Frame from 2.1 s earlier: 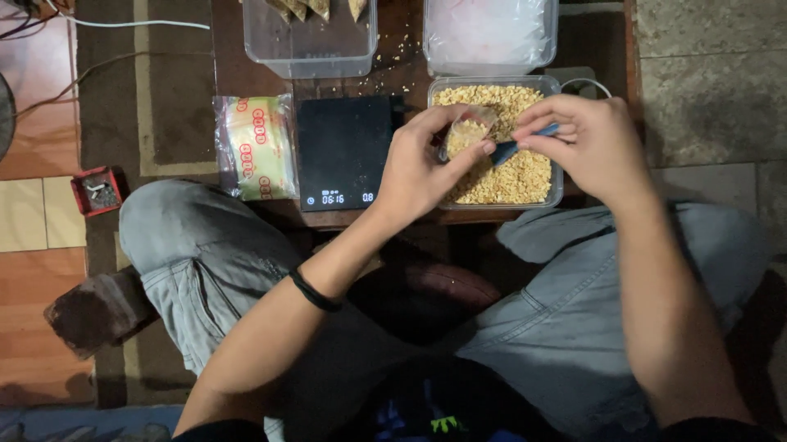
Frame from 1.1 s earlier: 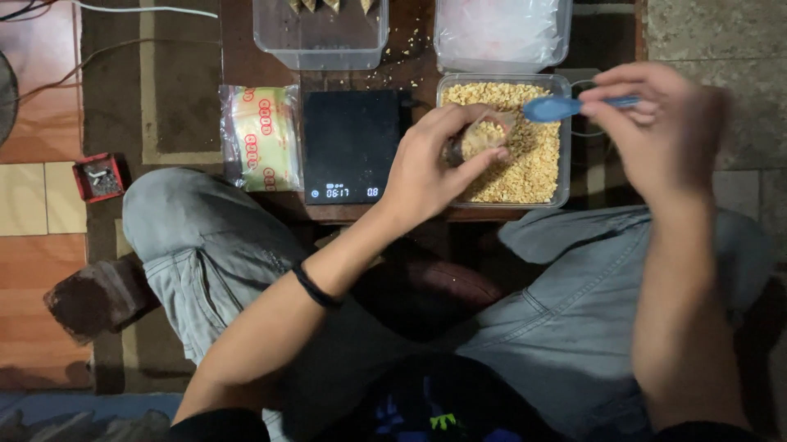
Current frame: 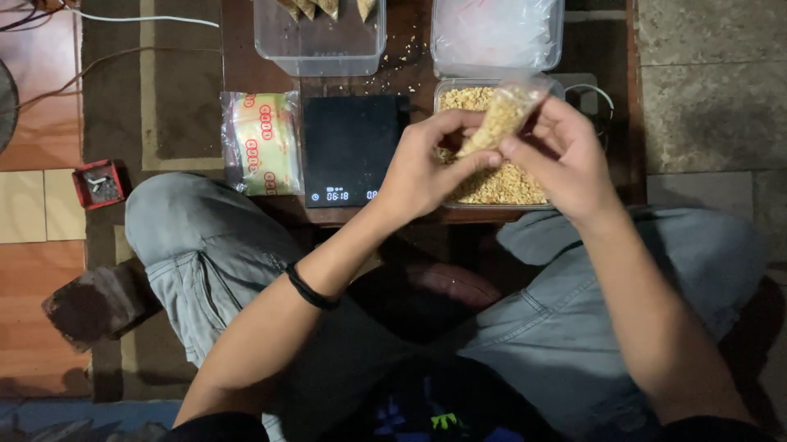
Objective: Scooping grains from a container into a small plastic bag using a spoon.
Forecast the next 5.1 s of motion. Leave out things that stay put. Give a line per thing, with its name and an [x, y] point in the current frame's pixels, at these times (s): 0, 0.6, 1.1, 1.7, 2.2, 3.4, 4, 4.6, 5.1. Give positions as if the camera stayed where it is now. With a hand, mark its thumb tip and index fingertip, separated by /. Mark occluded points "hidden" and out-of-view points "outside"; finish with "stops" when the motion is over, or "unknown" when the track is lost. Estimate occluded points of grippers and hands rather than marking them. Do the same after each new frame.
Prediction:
small clear zip bag of grains: [502, 119] [504, 121] [505, 126] [530, 130] [535, 127] [500, 137] [504, 119] stops
left hand: [501, 162]/[491, 122] [491, 146]/[485, 135] [495, 156]/[481, 145] [464, 112]/[462, 115] [465, 112]/[464, 121] [480, 135]/[475, 136] [495, 150]/[481, 132] stops
right hand: [492, 144]/[499, 111] [487, 146]/[501, 107] [494, 148]/[509, 101] [527, 146]/[525, 119] [525, 142]/[524, 101] [495, 149]/[492, 113] [502, 152]/[512, 115] [501, 147]/[506, 109] [494, 147]/[507, 100]

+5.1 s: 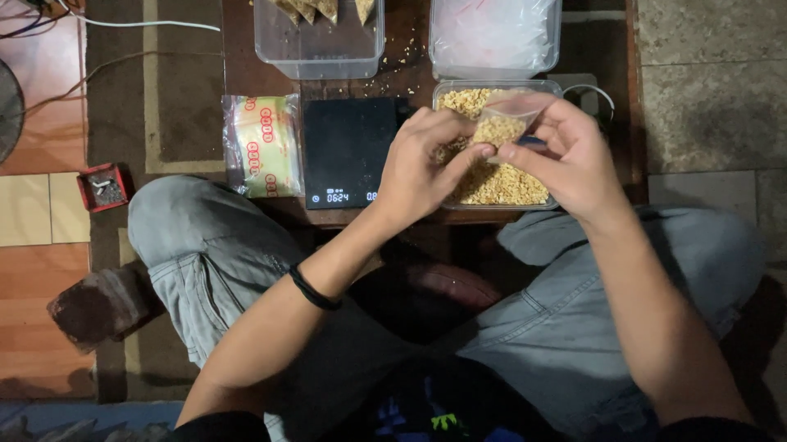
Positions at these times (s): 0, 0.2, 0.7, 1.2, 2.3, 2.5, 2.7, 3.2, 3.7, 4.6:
small clear zip bag of grains: [504, 124] [509, 124] [528, 128] [537, 116] [545, 117] [544, 120] [524, 126] [504, 123] stops
left hand: [492, 147]/[480, 132] [496, 156]/[484, 136] [466, 126]/[469, 124] [464, 127]/[467, 123] [467, 131]/[465, 126] [469, 132]/[466, 127] [490, 156]/[482, 135] [487, 148]/[475, 142] [496, 155]/[486, 127] [497, 167]/[479, 132]
right hand: [492, 149]/[505, 102] [500, 137]/[500, 111] [524, 141]/[520, 117] [535, 130]/[537, 111] [550, 128]/[552, 112] [547, 133]/[545, 115] [531, 142]/[527, 111] [496, 155]/[504, 111] [505, 148]/[515, 106] [499, 158]/[510, 115]

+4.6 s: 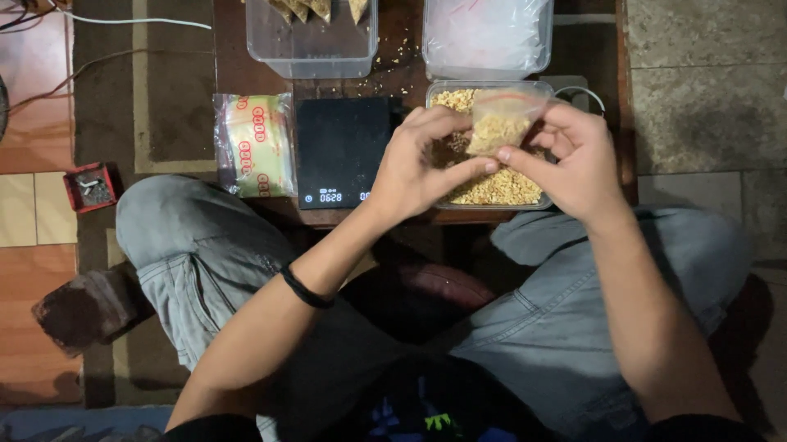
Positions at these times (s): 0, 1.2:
small clear zip bag of grains: [500, 124] [496, 145]
right hand: [495, 160]/[506, 117] [500, 136]/[500, 127]

